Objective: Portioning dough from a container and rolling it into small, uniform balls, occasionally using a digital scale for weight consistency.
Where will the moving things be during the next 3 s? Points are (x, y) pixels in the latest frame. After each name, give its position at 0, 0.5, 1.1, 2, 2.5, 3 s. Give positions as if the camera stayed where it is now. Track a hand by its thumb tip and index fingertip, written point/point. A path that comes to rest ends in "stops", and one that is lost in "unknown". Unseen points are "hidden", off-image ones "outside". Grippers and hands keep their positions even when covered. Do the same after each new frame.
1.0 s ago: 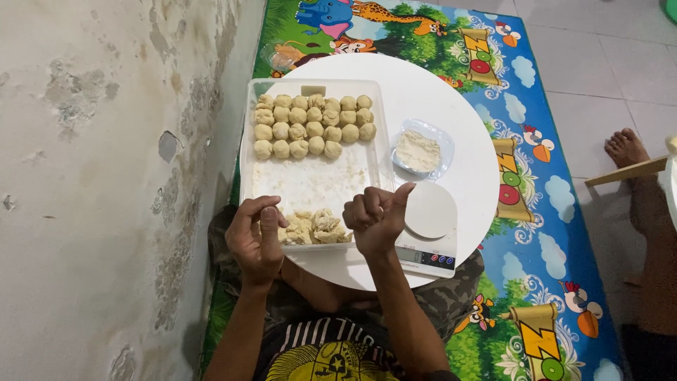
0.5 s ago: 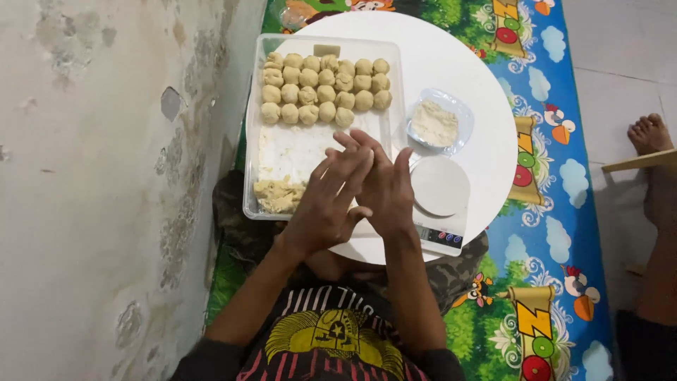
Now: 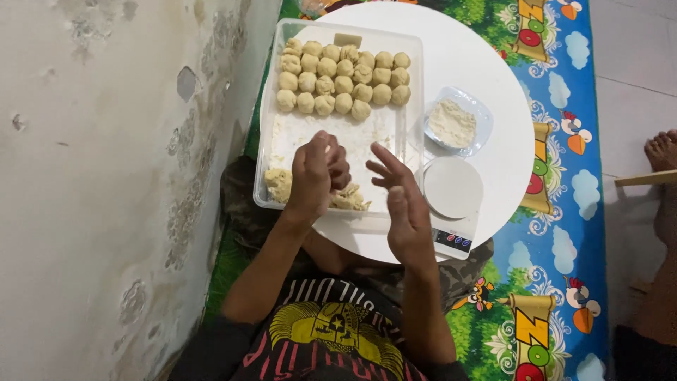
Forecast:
small piece of pale dough: (328, 151) (350, 173) (347, 178) (340, 179) (337, 180) (333, 177)
left hand: (322, 131)/(326, 167) (329, 142)/(365, 136) (363, 192)/(373, 182) (305, 133)/(364, 143) (329, 135)/(360, 150) (316, 134)/(343, 146)
right hand: (397, 187)/(378, 147) (354, 173)/(349, 148) (348, 208)/(347, 159) (331, 187)/(327, 160) (339, 190)/(341, 171) (344, 189)/(335, 175)

